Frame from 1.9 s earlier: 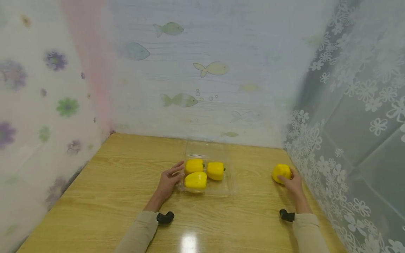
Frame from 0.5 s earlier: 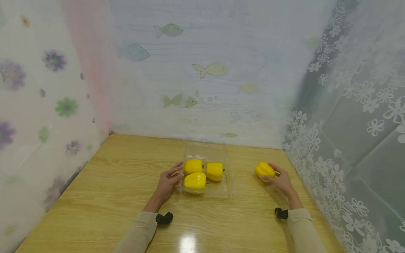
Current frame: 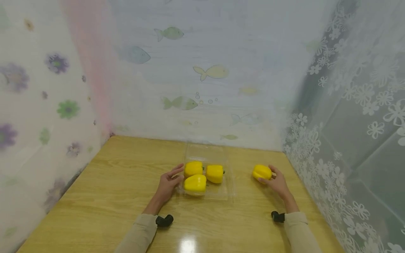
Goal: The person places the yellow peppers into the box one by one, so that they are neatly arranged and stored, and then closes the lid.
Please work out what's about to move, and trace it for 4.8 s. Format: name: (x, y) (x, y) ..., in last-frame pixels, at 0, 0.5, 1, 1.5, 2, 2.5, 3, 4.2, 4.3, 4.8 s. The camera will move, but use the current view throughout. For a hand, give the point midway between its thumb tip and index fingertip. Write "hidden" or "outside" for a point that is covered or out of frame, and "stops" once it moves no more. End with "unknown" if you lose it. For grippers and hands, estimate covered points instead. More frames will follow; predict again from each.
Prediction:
yellow bell pepper: (262, 173) (259, 173) (255, 172) (253, 167) (246, 165) (232, 173) (223, 177) (217, 183) stops
right hand: (263, 171) (261, 170) (256, 169) (254, 165) (247, 165) (233, 173) (224, 176) (216, 178) stops

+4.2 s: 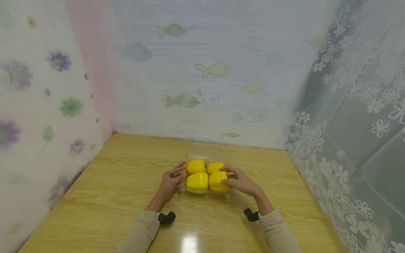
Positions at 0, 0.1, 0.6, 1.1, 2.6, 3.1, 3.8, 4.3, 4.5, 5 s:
right hand: (218, 176) (218, 176) (219, 177) (218, 177) (218, 180) (219, 179) (225, 175) (227, 171) (230, 169) (235, 172)

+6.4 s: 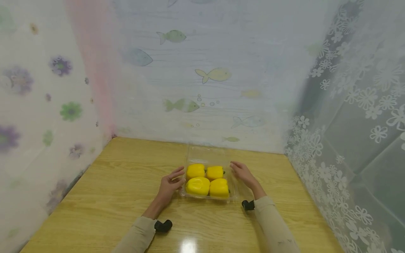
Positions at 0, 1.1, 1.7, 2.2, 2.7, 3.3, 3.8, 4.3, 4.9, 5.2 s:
right hand: (229, 163) (227, 158) (228, 155) (228, 155) (229, 152) (231, 152) (232, 151) (231, 154) (234, 156) (237, 157)

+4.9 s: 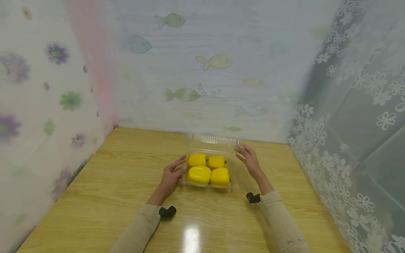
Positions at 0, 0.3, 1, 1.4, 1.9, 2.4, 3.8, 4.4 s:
left hand: (184, 164) (184, 163) (180, 159) (181, 162) (182, 167) (181, 170) (182, 172) (183, 174)
right hand: (236, 147) (238, 148) (236, 159) (234, 165) (235, 171) (234, 177) (235, 179) (234, 180)

